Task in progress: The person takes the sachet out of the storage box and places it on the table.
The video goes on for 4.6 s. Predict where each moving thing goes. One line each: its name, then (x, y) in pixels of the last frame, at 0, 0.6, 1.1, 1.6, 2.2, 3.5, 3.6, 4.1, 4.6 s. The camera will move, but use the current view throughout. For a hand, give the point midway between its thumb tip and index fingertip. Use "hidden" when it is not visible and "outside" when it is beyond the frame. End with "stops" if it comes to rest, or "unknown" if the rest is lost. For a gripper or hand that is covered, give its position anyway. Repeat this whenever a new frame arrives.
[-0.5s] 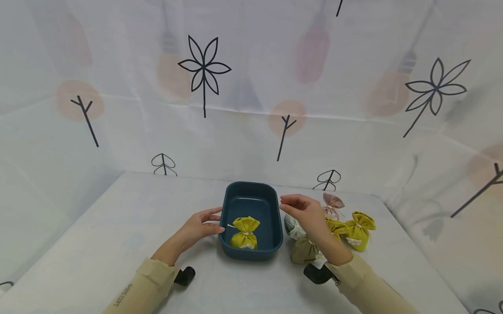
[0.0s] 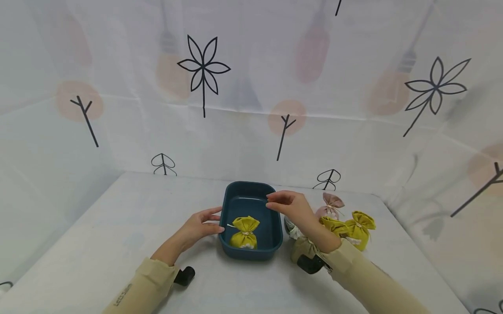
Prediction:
yellow sachet with white flower: (244, 235) (244, 235) (244, 235) (244, 236) (245, 227) (254, 231) (255, 232) (266, 243) (281, 251)
right hand: (273, 202) (257, 208) (251, 219) (251, 222) (255, 211) (268, 211) (269, 213) (282, 223) (300, 233)

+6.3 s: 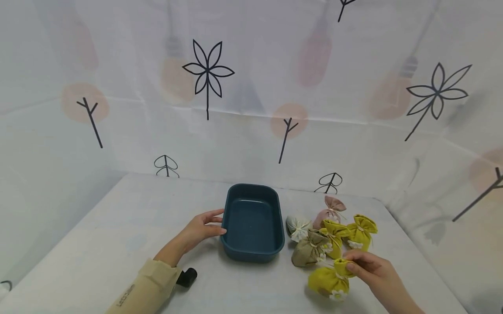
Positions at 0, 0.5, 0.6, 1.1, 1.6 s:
yellow sachet with white flower: (330, 280) (343, 276) (345, 273) (350, 265) (353, 260)
right hand: (352, 263) (364, 259) (368, 258) (373, 251) (375, 244)

